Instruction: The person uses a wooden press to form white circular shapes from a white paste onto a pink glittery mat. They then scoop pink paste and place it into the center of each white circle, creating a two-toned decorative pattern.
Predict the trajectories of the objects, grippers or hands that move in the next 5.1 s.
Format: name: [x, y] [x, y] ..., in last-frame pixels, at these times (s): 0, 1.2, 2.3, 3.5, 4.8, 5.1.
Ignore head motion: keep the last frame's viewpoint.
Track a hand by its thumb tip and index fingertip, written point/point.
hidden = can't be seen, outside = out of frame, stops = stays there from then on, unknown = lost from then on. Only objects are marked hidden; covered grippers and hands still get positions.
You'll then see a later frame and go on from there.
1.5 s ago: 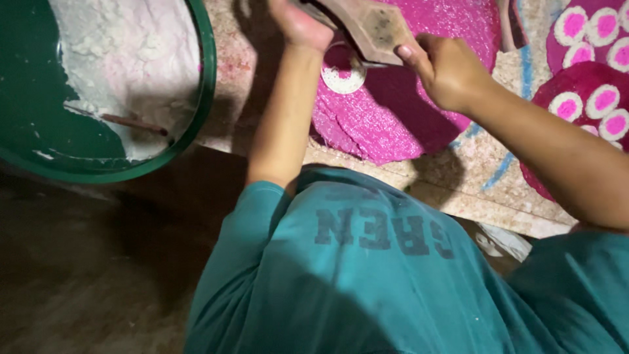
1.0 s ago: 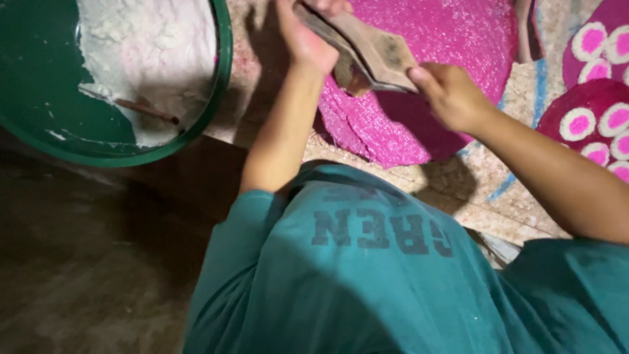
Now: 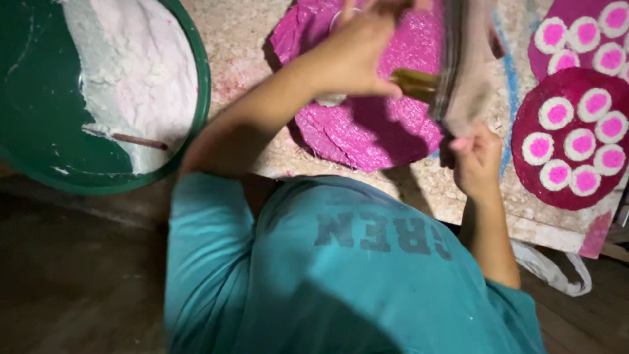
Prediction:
wooden press with brass nozzle: [460, 69] outside outside outside [71, 146] [60, 142]
wooden-handled spatula for white paste: [126, 139] [126, 139] [87, 120] outside [77, 145] [55, 132]
left hand: [393, 104]/outside outside [6, 133]/[1, 132] [4, 123]/outside [108, 142]/[65, 114] [91, 137]/[35, 110]
right hand: [460, 144]/[452, 136] outside [86, 117]/[85, 116] [44, 95]/[10, 81] [79, 147]/[68, 138] [61, 132]/[42, 119]

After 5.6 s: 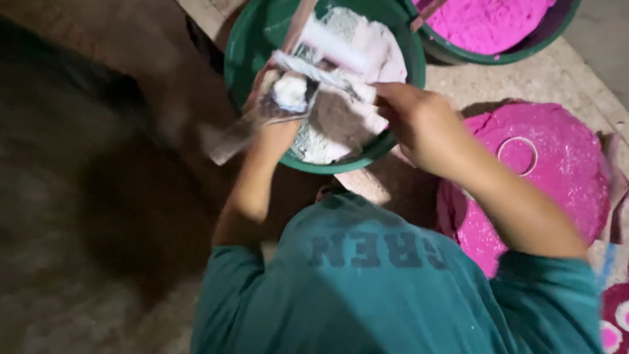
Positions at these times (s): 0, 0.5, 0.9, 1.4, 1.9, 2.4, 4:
wooden press with brass nozzle: [287, 93] [290, 61] [236, 35] [418, 172] [512, 255] [567, 281] [537, 257]
wooden-handled spatula for white paste: [334, 81] [341, 86] [317, 95] [340, 112] [367, 132] stops
round glittery pink mat: [526, 182] [526, 182] [526, 182] [526, 182] [526, 182] [499, 190] [560, 220]
left hand: [307, 90]/[285, 63] [297, 53]/[251, 15] [264, 62]/[261, 53] [410, 185]/[417, 168] [488, 254]/[504, 242] [470, 140]/[470, 121] [524, 182]/[585, 180]
right hand: [383, 114]/[371, 87] [359, 105]/[348, 86] [353, 110]/[341, 76] [529, 200]/[571, 124] [550, 299]/[626, 265] [494, 303]/[520, 287] [561, 305]/[492, 289]

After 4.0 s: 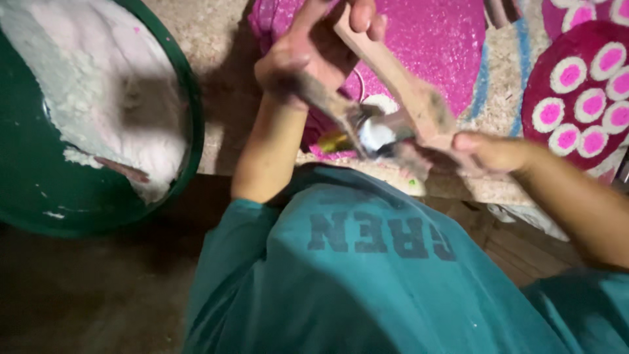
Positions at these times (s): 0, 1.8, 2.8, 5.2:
wooden press with brass nozzle: [393, 116] [368, 75] [497, 94] [347, 46]
thin white guide ring: [346, 88] hidden [320, 26] hidden
round glittery pink mat: [383, 54] [383, 54] [374, 57] [372, 67]
right hand: [454, 138]/[401, 152] [408, 93]/[394, 123] [547, 146]/[462, 132] [387, 62]/[392, 78]

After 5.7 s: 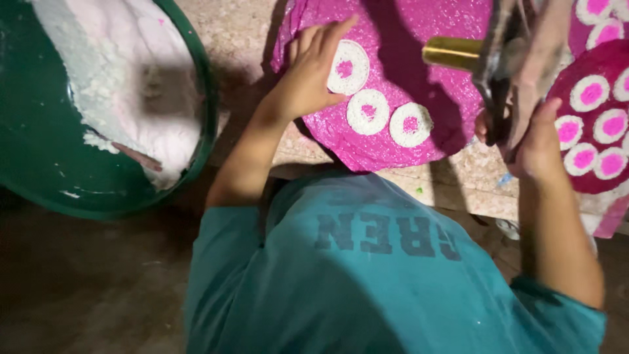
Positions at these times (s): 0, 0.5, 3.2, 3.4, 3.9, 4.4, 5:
wooden press with brass nozzle: [511, 64] [548, 98] [350, 34] [372, 44] [520, 79] [494, 94] [294, 352]
thin white guide ring: [345, 67] outside hidden hidden [333, 68] outside outside
round glittery pink mat: [393, 74] [396, 60] [409, 66] stops
left hand: [344, 100]/[349, 22] [347, 7]/outside unknown
right hand: [565, 107]/[497, 105] [570, 158]/[504, 137] [385, 43]/[396, 64] [417, 47]/[422, 74] [549, 124]/[490, 125] [492, 183]/[501, 171] [361, 351]/[370, 302]

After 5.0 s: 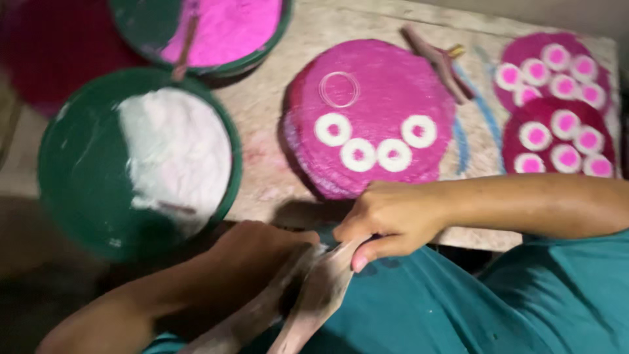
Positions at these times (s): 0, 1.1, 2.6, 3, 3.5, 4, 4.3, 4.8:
wooden press with brass nozzle: [310, 290] [22, 248] [104, 202] [42, 187] [25, 184] [107, 195] [88, 190] [25, 197]
wooden-handled spatula for white paste: [165, 206] [60, 203] [100, 203] [81, 180] [91, 180] [99, 186] [80, 176] [39, 165]
left hand: [309, 305]/[324, 275] [54, 225]/[44, 225] [136, 191]/[99, 172] [63, 169]/outside [54, 166]/outside [135, 191]/[90, 164] [121, 185]/[70, 159] [52, 180]/outside
right hand: [361, 272]/[365, 246] [82, 201]/[82, 185] [125, 188]/[102, 180] [127, 184]/[81, 173] [135, 173]/[114, 164] [128, 184]/[117, 173] [114, 172]/[104, 161] [95, 164]/[56, 155]

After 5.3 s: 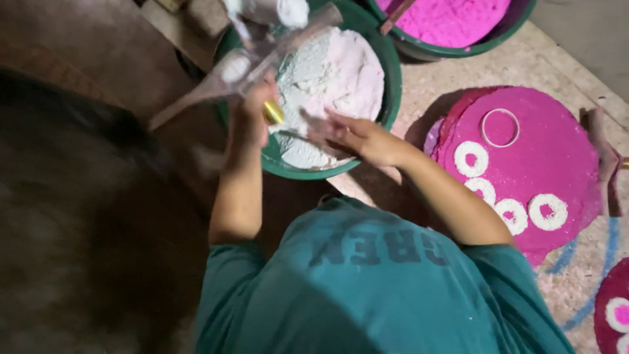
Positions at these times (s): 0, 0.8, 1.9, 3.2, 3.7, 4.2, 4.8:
wooden press with brass nozzle: [241, 67] [494, 226] [603, 236] [525, 188] [524, 182] [506, 181] [626, 252]
wooden-handled spatula for white paste: [322, 128] [337, 158] stops
thin white guide ring: [499, 128] [499, 128] [499, 128] [499, 128] [499, 128] [491, 154] [481, 183]
round glittery pink mat: [519, 169] [519, 169] [516, 190] [558, 206] stops
left hand: [275, 91]/[279, 83] [460, 239]/[486, 228] [448, 194]/[450, 158] unknown
right hand: [343, 134]/[333, 109] [530, 251]/[583, 236] [570, 282]/[563, 250] [567, 212]/[526, 237] [554, 205]/[541, 219] [538, 210]/[516, 229] outside/[597, 277]

